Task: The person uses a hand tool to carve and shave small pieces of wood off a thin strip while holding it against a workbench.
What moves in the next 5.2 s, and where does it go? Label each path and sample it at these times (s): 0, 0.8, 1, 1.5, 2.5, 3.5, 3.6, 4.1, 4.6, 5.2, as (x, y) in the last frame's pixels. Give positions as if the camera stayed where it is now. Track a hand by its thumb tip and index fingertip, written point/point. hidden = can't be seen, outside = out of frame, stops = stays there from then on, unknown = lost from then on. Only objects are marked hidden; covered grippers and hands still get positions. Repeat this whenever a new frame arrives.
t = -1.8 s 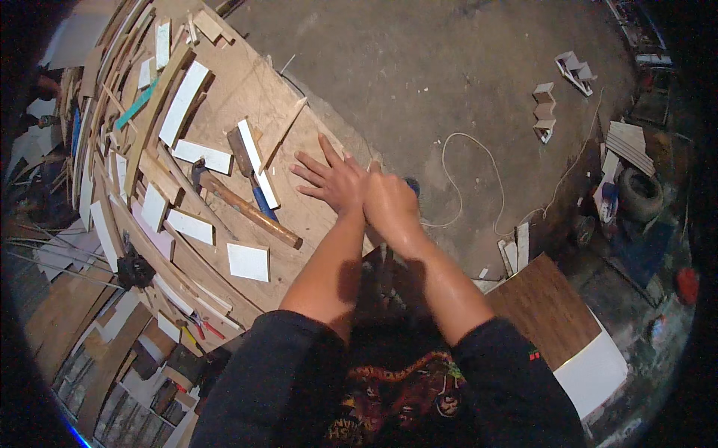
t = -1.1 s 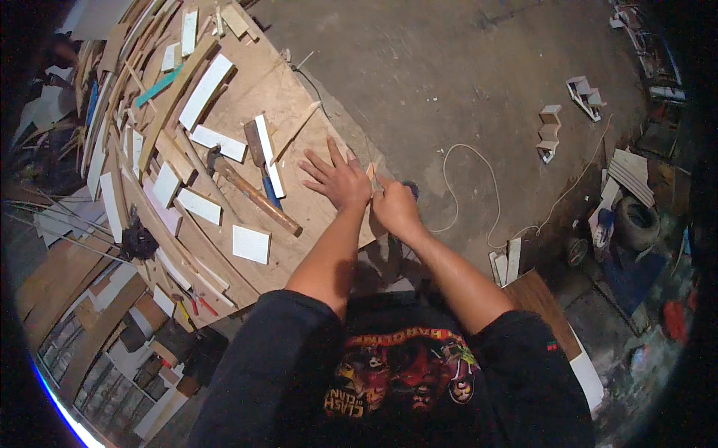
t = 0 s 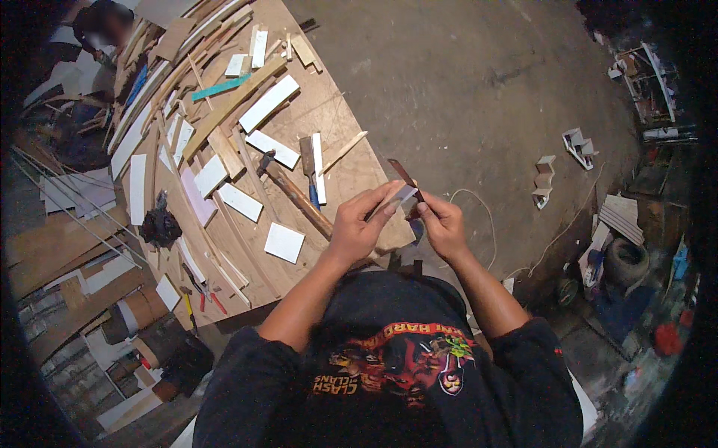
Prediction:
short wooden strip with white face: (396, 199) (415, 210) (403, 207) (370, 206) (389, 202) (421, 201) (419, 202) (409, 207) (388, 188) (385, 180)
thin hacksaw blade: (408, 183) (442, 191) (427, 190) (359, 205) (387, 185) (427, 189) (431, 196) (419, 190) (396, 173) (387, 165)
left hand: (393, 204)/(394, 183) (421, 226)/(416, 194) (408, 216)/(402, 189) (352, 207)/(375, 204) (375, 185)/(394, 211) (418, 203)/(427, 212) (417, 202)/(424, 216) (416, 209)/(408, 207) (391, 190)/(383, 187) (365, 170)/(349, 163)
right hand: (417, 206)/(409, 191) (420, 188)/(408, 177) (422, 191)/(413, 174) (403, 243)/(393, 217) (415, 227)/(405, 203) (448, 221)/(440, 200) (444, 223)/(434, 201) (434, 214)/(427, 193) (402, 202)/(402, 188) (387, 195)/(397, 173)

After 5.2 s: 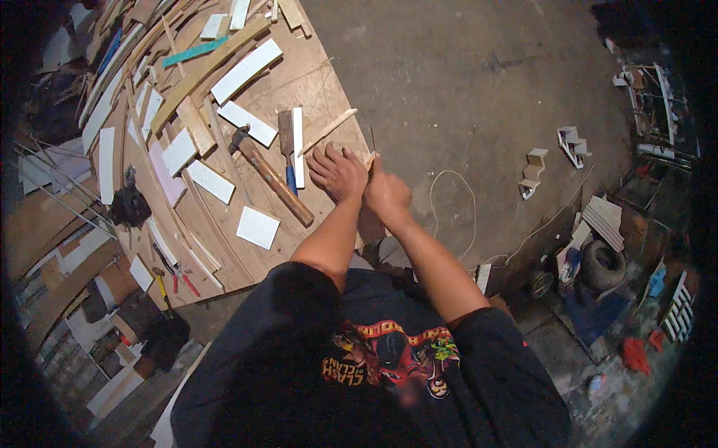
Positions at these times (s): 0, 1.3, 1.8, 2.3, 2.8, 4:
right hand: (371, 182)/(384, 157) (372, 181)/(381, 167) (370, 183)/(377, 171) (374, 190)/(382, 169) (375, 196)/(384, 173) (376, 200)/(382, 175)

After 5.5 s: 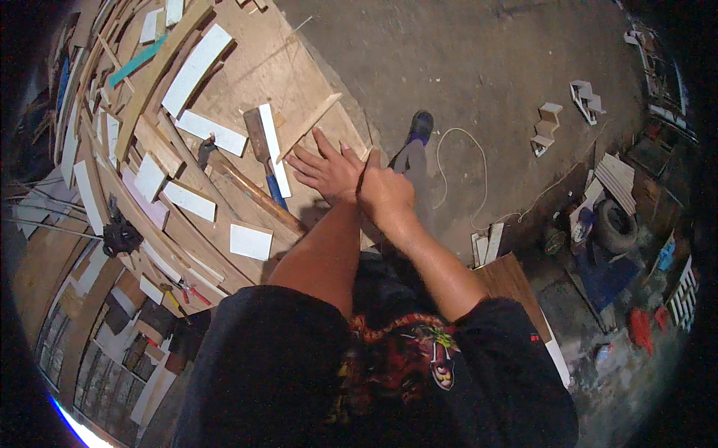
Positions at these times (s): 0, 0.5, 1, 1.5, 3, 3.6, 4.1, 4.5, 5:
thin hacksaw blade: (371, 138) (372, 147) (374, 164) (374, 155) (372, 148) (374, 160) (370, 154) (369, 174) (371, 166)
right hand: (372, 190)/(380, 157) (371, 202)/(381, 168) (378, 209)/(385, 180) (378, 213)/(390, 173) (380, 207)/(385, 171) (375, 205)/(380, 187) (378, 182)/(371, 193) (376, 185)/(373, 198) (372, 175)/(369, 192)

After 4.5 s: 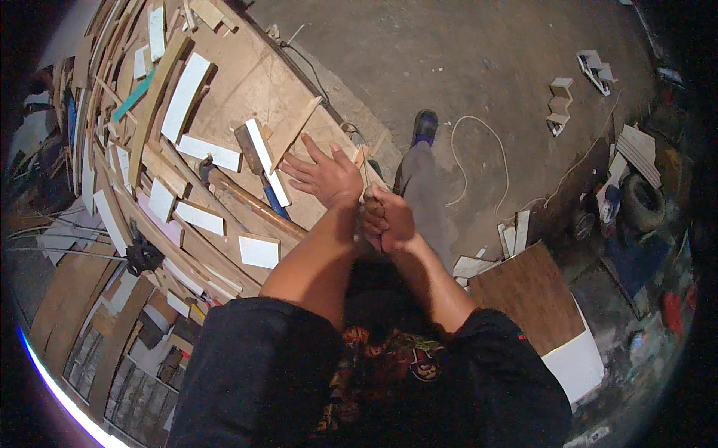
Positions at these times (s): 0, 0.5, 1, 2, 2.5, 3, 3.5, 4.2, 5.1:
short wooden strip with white face: (360, 158) hidden hidden (362, 158) (365, 159) (367, 157) (371, 154) (370, 174) (298, 308)
thin hacksaw blade: (366, 174) (367, 165) (364, 137) (367, 169) (373, 180) (372, 157) (372, 140) (386, 142) (281, 312)
right hand: (374, 184)/(372, 198) (369, 174)/(368, 192) (377, 154)/(374, 175) (370, 194)/(370, 205) (375, 185)/(375, 205) (370, 174)/(373, 176) (375, 179)/(380, 179) (393, 178)/(396, 154) (327, 309)/(308, 303)

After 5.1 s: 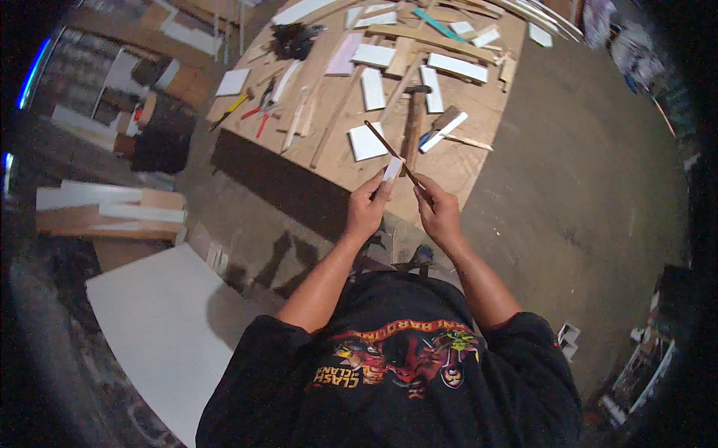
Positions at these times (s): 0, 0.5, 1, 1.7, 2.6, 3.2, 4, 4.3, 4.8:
short wooden strip with white face: (390, 174) (290, 201) (233, 208) (362, 200) (462, 186) (467, 181) (465, 188) stops
thin hacksaw blade: (396, 158) (321, 158) (238, 172) (401, 177) (505, 188) (501, 176) (473, 194) (479, 194) (478, 189)
left hand: (390, 183)/(388, 169) (282, 205)/(291, 199) (226, 203)/(242, 209) (352, 204)/(362, 207) (457, 176)/(455, 185) (464, 181)/(463, 188) (464, 176)/(459, 162) (459, 173)/(454, 157) (459, 176)/(454, 157)
right hand: (418, 190)/(417, 175) (333, 188)/(335, 179) (229, 189)/(235, 187) (384, 184)/(380, 187) (495, 188)/(488, 190) (490, 175)/(484, 178) (471, 190)/(468, 194) (476, 190)/(474, 193) (462, 213)/(480, 201)

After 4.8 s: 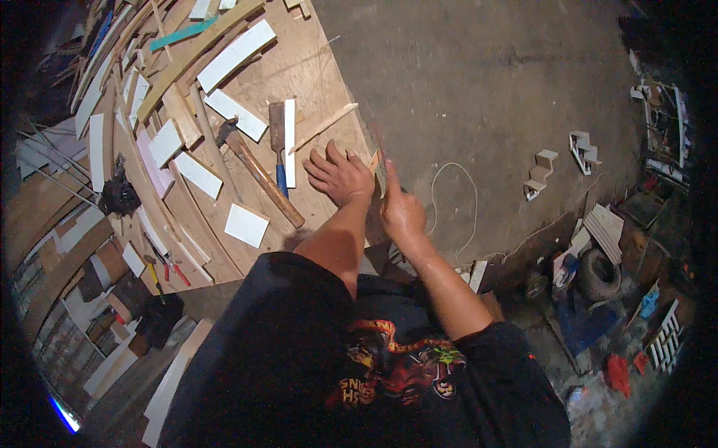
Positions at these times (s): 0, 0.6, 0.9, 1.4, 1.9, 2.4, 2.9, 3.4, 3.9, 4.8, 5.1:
thin hacksaw blade: (381, 155) (383, 158) (381, 155) (379, 148) (380, 159) (383, 155) (380, 158) (377, 173) (381, 167) stops
right hand: (386, 199)/(395, 164) (382, 202)/(393, 166) (381, 203)/(392, 169) (375, 191)/(385, 163) (380, 207)/(386, 168) (385, 206)/(390, 172) (380, 209)/(388, 174) (360, 229)/(382, 193) (369, 223)/(379, 189) (381, 204)/(387, 173) (374, 208)/(387, 177)

